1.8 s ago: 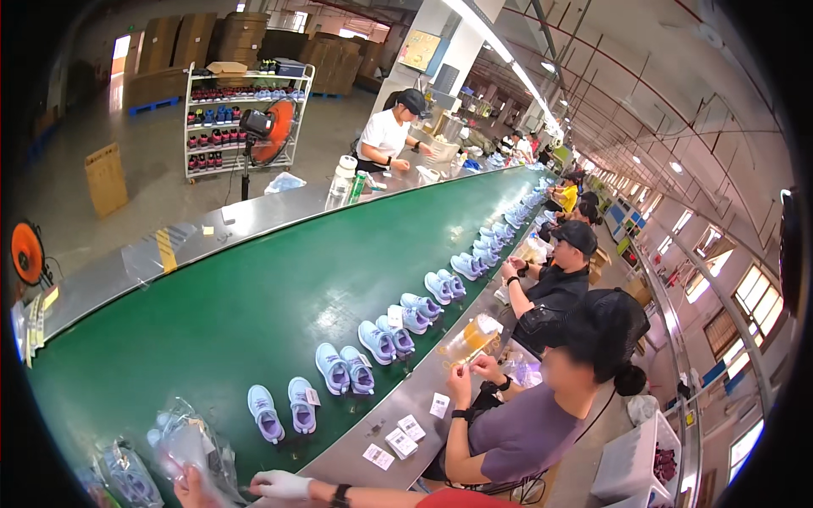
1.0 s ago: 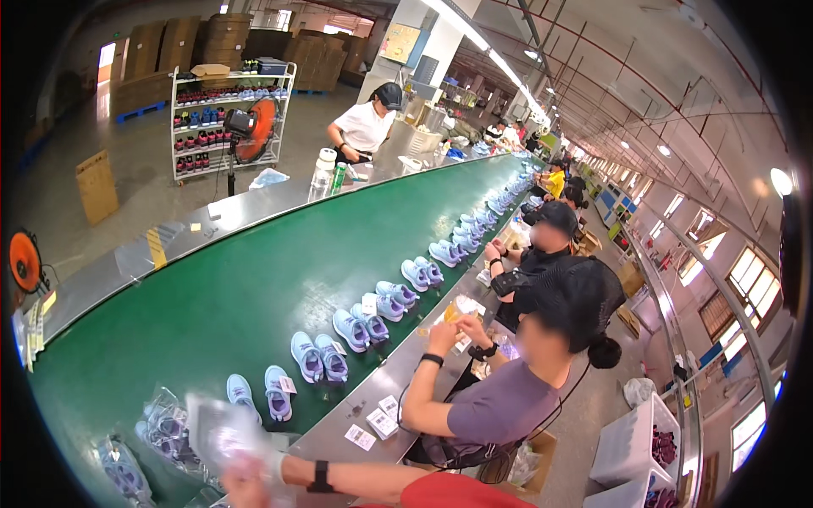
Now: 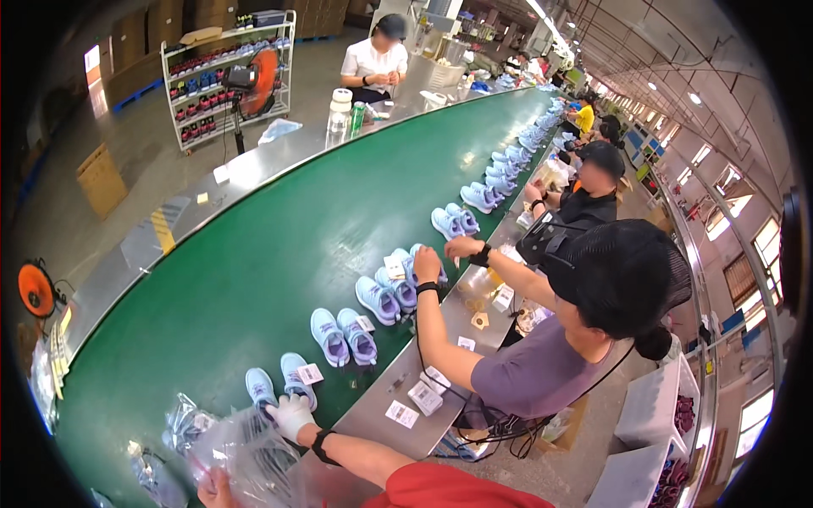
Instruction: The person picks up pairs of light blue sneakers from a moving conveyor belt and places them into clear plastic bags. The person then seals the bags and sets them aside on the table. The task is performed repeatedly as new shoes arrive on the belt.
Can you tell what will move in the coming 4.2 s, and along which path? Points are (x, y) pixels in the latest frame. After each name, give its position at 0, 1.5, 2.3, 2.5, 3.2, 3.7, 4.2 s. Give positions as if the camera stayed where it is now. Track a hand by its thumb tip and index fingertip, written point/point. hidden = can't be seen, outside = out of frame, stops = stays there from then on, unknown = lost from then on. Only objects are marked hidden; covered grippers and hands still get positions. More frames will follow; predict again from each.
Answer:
bunch of clear plastic bags: (229, 451) (253, 409) (272, 410) (314, 442) (239, 468) (263, 482) (294, 459)
pair of light blue sneakers: (281, 385) (309, 456) hidden hidden (219, 396) stops
clear plastic bag: (264, 472) (296, 461) hidden hidden (223, 403) stops
left hand: (221, 474)/(219, 470) (270, 419)/(271, 421) (298, 438)/(296, 440) (305, 465)/(304, 464) (214, 467)/(216, 466) (249, 476)/(251, 470) (294, 475)/(293, 469)
right hand: (280, 426)/(274, 410) (319, 487)/(316, 480) (288, 489)/(278, 482) (303, 463)/(295, 454) (277, 419)/(278, 420) (376, 406)/(337, 421) outside/(333, 504)

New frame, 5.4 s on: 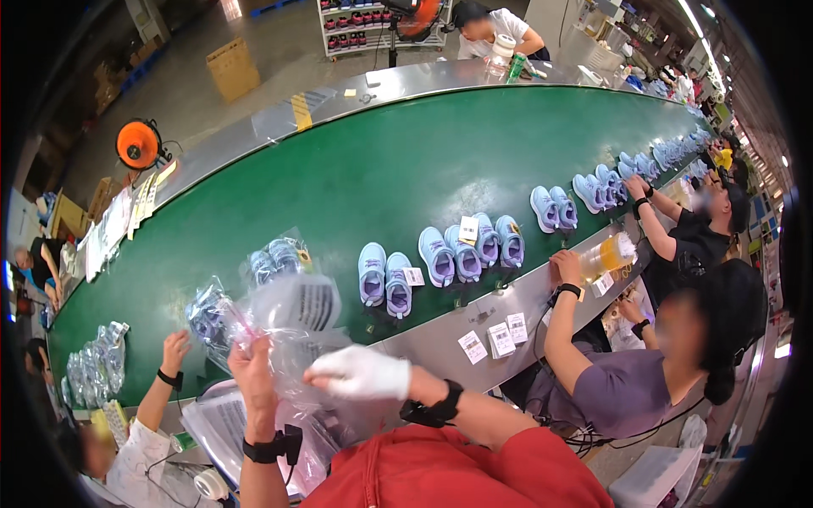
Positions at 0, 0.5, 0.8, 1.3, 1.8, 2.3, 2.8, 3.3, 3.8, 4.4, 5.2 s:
bunch of clear plastic bags: (286, 315) (302, 317) (305, 315) (333, 309) (376, 349) (350, 302) (343, 332) (333, 340) (408, 369) (398, 327) (433, 307)
pair of light blue sneakers: (385, 279) (386, 279) (387, 276) (383, 342) (359, 320) (334, 296) (309, 271) stops
clear plastic bag: (305, 368) (340, 366) (341, 365) (369, 357) (356, 332) (345, 307) (334, 282) stops
clear plastic bag: hidden hidden hidden hidden hidden hidden hidden (440, 332) (438, 390) (414, 380) (429, 330)
left hand: (262, 335)/(267, 342) (285, 345)/(285, 343) (283, 342)/(284, 340) (351, 336)/(353, 335) (406, 365)/(409, 360) (372, 343)/(363, 336) (345, 308)/(348, 303) (320, 308)/(324, 307) (416, 344)/(415, 329) (418, 351)/(417, 350) (409, 394)/(409, 395)
right hand: (329, 376)/(321, 373) (361, 317)/(375, 307) (381, 292)/(392, 295) (373, 368)/(381, 353) (369, 392)/(360, 375) (340, 310)/(343, 293) (374, 341)/(371, 337) (470, 306)/(472, 311) (417, 336)/(422, 343) (416, 333)/(411, 329) (416, 260)/(410, 256)

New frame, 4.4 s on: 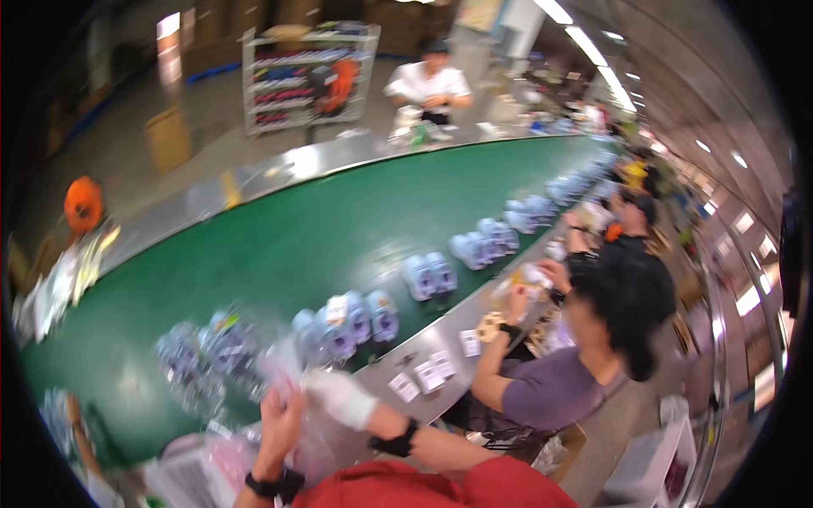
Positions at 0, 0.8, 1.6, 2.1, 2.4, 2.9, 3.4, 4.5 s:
bunch of clear plastic bags: (286, 381) (316, 364) (226, 358) (223, 354) (229, 351) (262, 339) (294, 389) (243, 383)
pair of light blue sneakers: (324, 334) (324, 334) (324, 334) (302, 335) (341, 342) (309, 386) hidden (241, 325)
clear plastic bag: (311, 425) (325, 388) (279, 396) (268, 378) (264, 385) (297, 404) hidden (244, 326)
left hand: (305, 399)/(306, 399) (310, 438)/(311, 439) (211, 381)/(218, 403) (214, 373)/(222, 388) (231, 357)/(238, 376) (268, 348)/(269, 359) (316, 423)/(322, 413) (241, 383)/(248, 392)
right hand: (308, 388)/(304, 385) (310, 330)/(303, 326) (310, 354)/(314, 345) (307, 352)/(314, 350) (396, 321)/(356, 331) (323, 439)/(321, 424) (298, 416)/(294, 401) (249, 381)/(248, 373)

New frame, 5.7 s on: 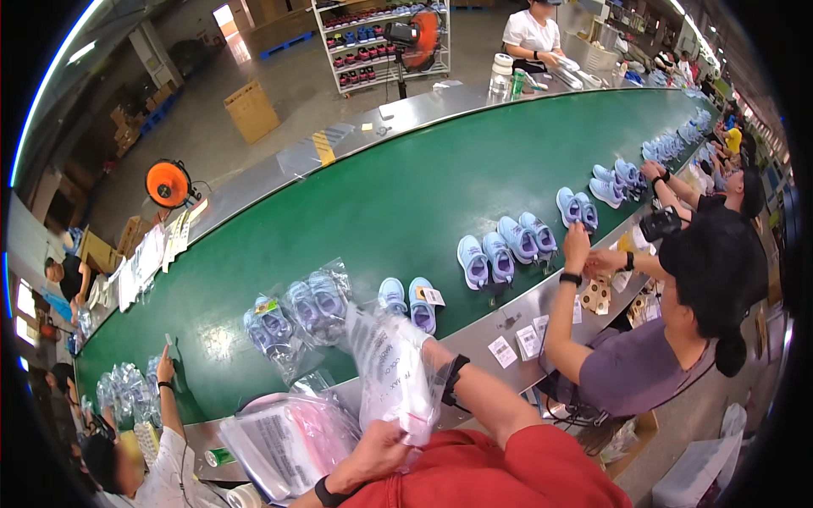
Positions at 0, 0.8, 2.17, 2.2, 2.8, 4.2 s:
bunch of clear plastic bags: (391, 375) (306, 339) (434, 354) (439, 348) (370, 317) (361, 326)
pair of light blue sneakers: (408, 304) (402, 307) hidden hidden (371, 286) hidden
clear plastic bag: hidden (356, 365) hidden hidden (373, 287) hidden
left hand: (415, 430)/(417, 432) (308, 358)/(305, 354) (439, 387)/(439, 383) (424, 383)/(425, 380) (374, 350)/(368, 339) (332, 332)/(331, 324)
right hand: (383, 354)/(380, 347) (386, 347)/(398, 333) (415, 391)/(408, 381) (413, 384)/(407, 374) (368, 343)/(371, 338) (432, 330)/(442, 318)

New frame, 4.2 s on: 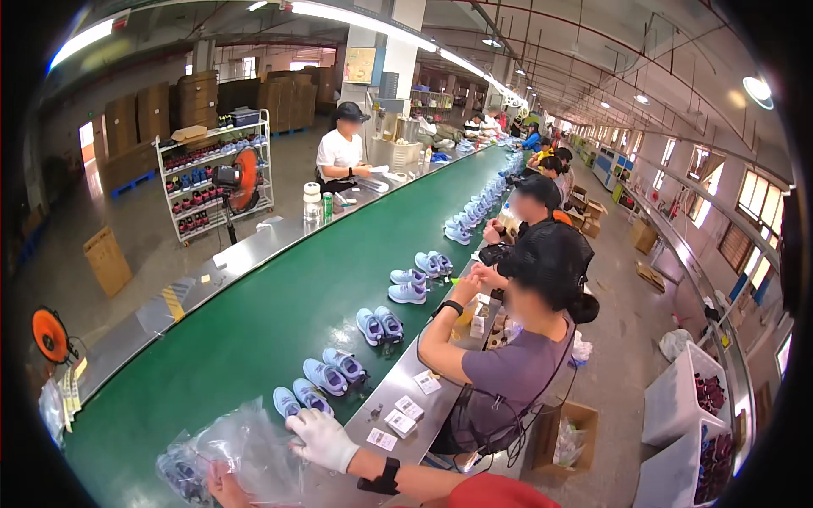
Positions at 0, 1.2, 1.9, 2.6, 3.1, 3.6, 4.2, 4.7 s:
bunch of clear plastic bags: (241, 455) (241, 465) (238, 475) (295, 450) (285, 440) (241, 464) (256, 454) (310, 448)
pair of light blue sneakers: (302, 401) (298, 412) (279, 442) hidden hidden (240, 417) stops
clear plastic bag: (260, 460) (276, 474) (278, 481) hidden hidden (257, 418) stops
left hand: (220, 463)/(217, 458) (229, 483)/(227, 480) (224, 467)/(219, 458) (313, 471)/(311, 466) (294, 465)/(288, 456) (239, 467)/(240, 462) (242, 462)/(236, 453) (312, 490)/(312, 496)
right hand: (293, 442)/(297, 431) (294, 449)/(298, 435) (296, 427)/(303, 435) (301, 487)/(295, 477) (259, 459)/(259, 455) (290, 476)/(296, 481) (303, 448)/(309, 442) (300, 471)/(297, 465)

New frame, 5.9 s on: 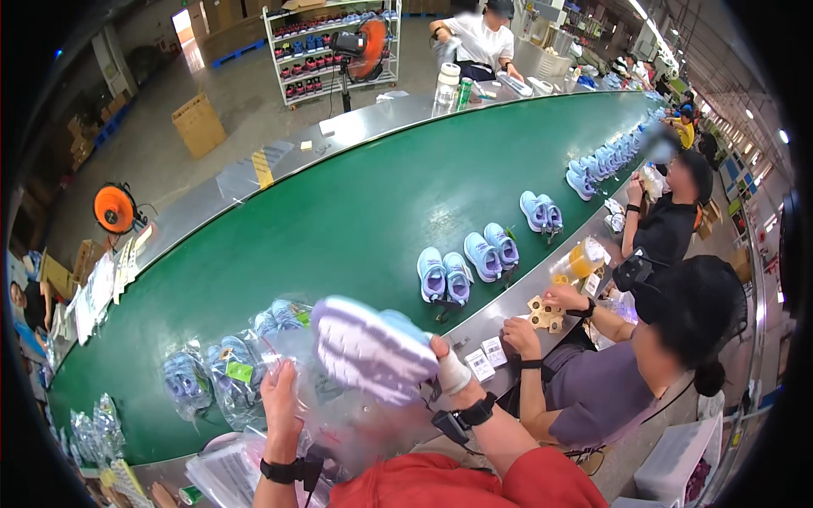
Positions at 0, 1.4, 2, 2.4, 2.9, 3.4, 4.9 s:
bunch of clear plastic bags: (295, 368) (366, 395) (330, 337) (331, 383) (321, 383) (383, 372) (321, 351)
pair of light blue sneakers: (375, 349) hidden (352, 321) (357, 376) stops
pair of light blue sneakers: (443, 276) (443, 276) (443, 276) (443, 276) (443, 276) (443, 276) (372, 393)
clear plastic bag: (349, 413) hidden (355, 319) (363, 376) stops
clear plastic bag: hidden hidden hidden hidden (356, 404) (383, 395) (357, 411)
left hand: (287, 365)/(291, 362) (390, 418)/(391, 412) (337, 367)/(338, 369) (331, 370)/(333, 368) (302, 379)/(302, 372) (373, 416)/(374, 420) (329, 376)/(330, 375)
right hand: (430, 340)/(388, 344) (344, 384)/(341, 362) (315, 343)/(312, 321) (369, 386)/(368, 387) (392, 365)/(397, 354) (361, 396)/(355, 388) (370, 416)/(376, 398)

